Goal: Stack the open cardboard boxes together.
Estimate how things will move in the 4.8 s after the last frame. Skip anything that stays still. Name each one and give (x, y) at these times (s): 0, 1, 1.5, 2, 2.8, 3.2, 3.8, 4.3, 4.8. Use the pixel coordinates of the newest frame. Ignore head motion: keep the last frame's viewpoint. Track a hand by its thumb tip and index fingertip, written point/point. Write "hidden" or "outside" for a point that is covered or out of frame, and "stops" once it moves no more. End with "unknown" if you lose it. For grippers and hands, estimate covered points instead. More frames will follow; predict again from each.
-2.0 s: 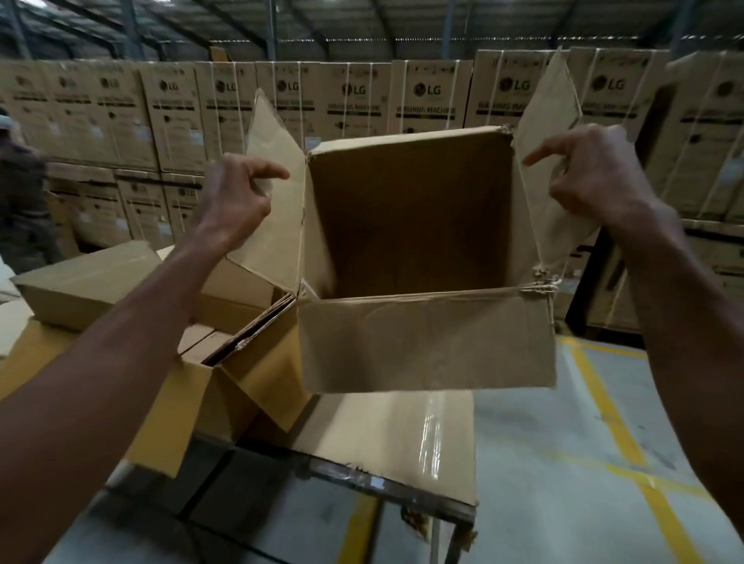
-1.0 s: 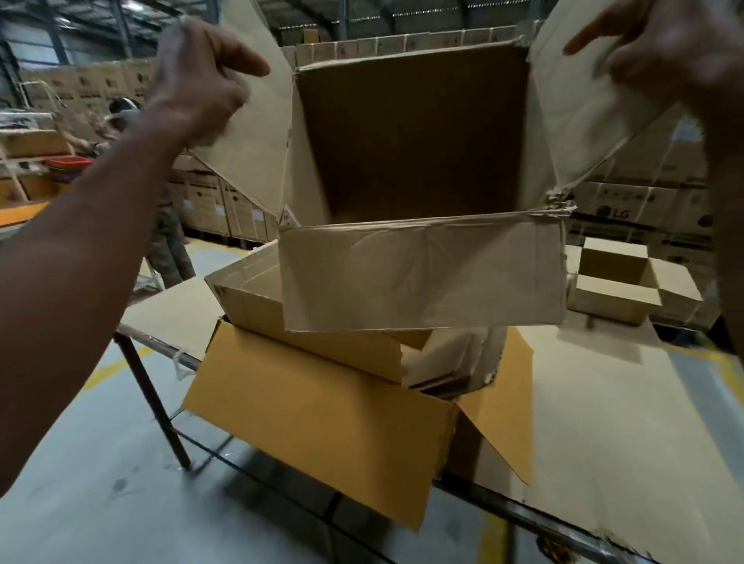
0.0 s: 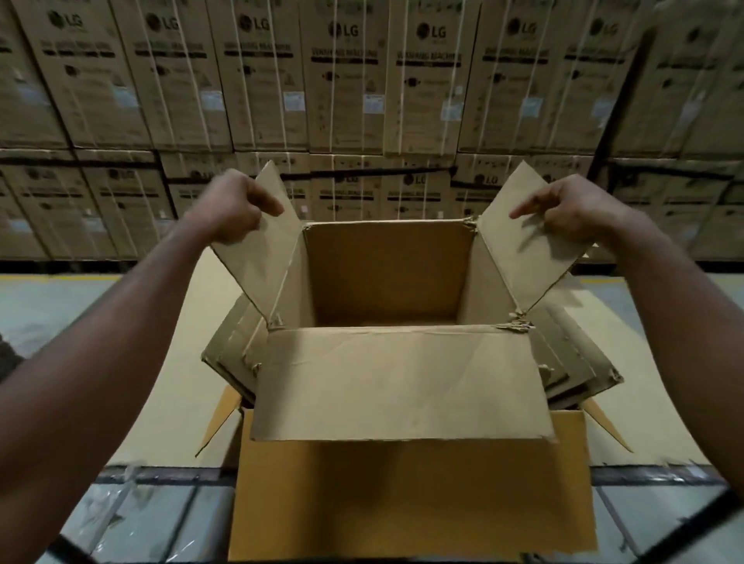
worn medium cardboard box with frayed flaps: (393, 302) (389, 326) (388, 325) (389, 330) (548, 208) stops
left hand: (259, 216)/(279, 205) (258, 266)/(273, 258) (250, 275)/(264, 272) (259, 310)/(264, 298) (410, 289)/(416, 256) (694, 391)/(701, 361) outside outside outside
right hand: (545, 221)/(513, 211) (535, 275)/(507, 273) (549, 295)/(531, 286) (544, 329)/(533, 321) (590, 357)/(582, 341) outside outside outside outside

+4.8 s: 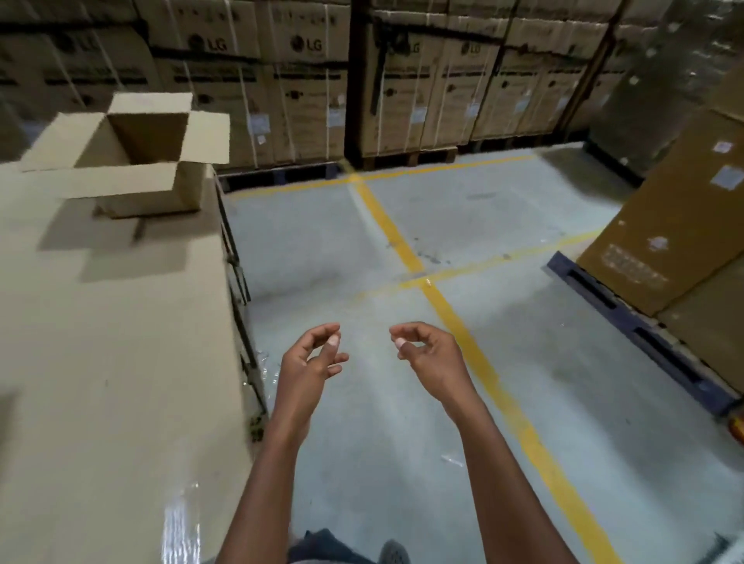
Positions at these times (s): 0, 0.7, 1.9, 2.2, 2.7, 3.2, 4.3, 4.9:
small light brown cardboard box: (139, 159) (139, 159) (139, 159) (139, 159) (149, 159) (147, 169) (150, 162) (198, 177)
left hand: (335, 339)/(339, 328) (282, 211)/(281, 205) (123, 164)/(116, 163) (115, 156)/(98, 154) (130, 119)/(111, 116) (126, 120)/(113, 118) (123, 133)/(107, 124) (240, 162)/(207, 155)
right hand: (398, 342)/(391, 332) (331, 210)/(325, 205) (177, 113)/(172, 110) (169, 117)/(164, 114) (155, 108)/(148, 104) (138, 101)/(130, 108) (144, 93)/(127, 94) (161, 99)/(156, 100)

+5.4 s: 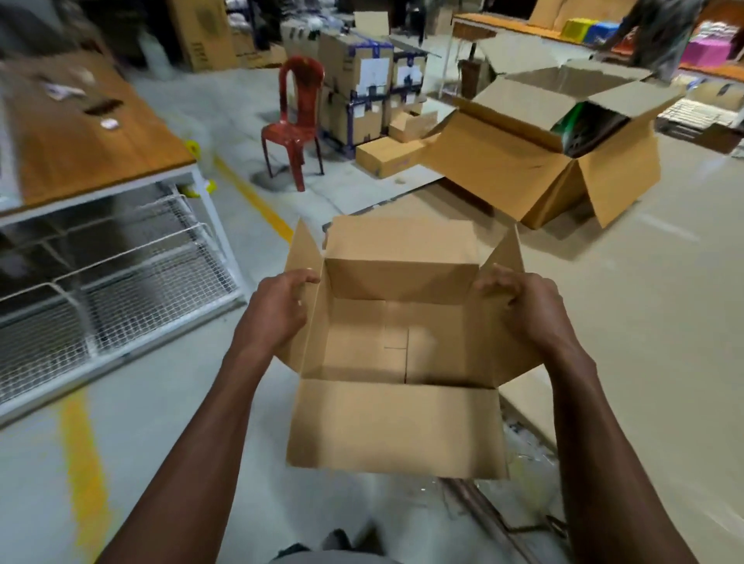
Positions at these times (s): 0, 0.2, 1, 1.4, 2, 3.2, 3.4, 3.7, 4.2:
small light brown cardboard box: (401, 337) (343, 291) (273, 136) (281, 115) (333, 77) outside outside outside outside
left hand: (289, 308)/(317, 280) (241, 267)/(268, 241) (208, 116)/(226, 101) (241, 90)/(258, 81) (312, 52)/(327, 44) outside outside outside outside
right hand: (512, 309)/(476, 289) (445, 267)/(413, 248) (347, 129)/(327, 117) (340, 116)/(332, 104) (379, 91)/(375, 79) outside outside outside outside

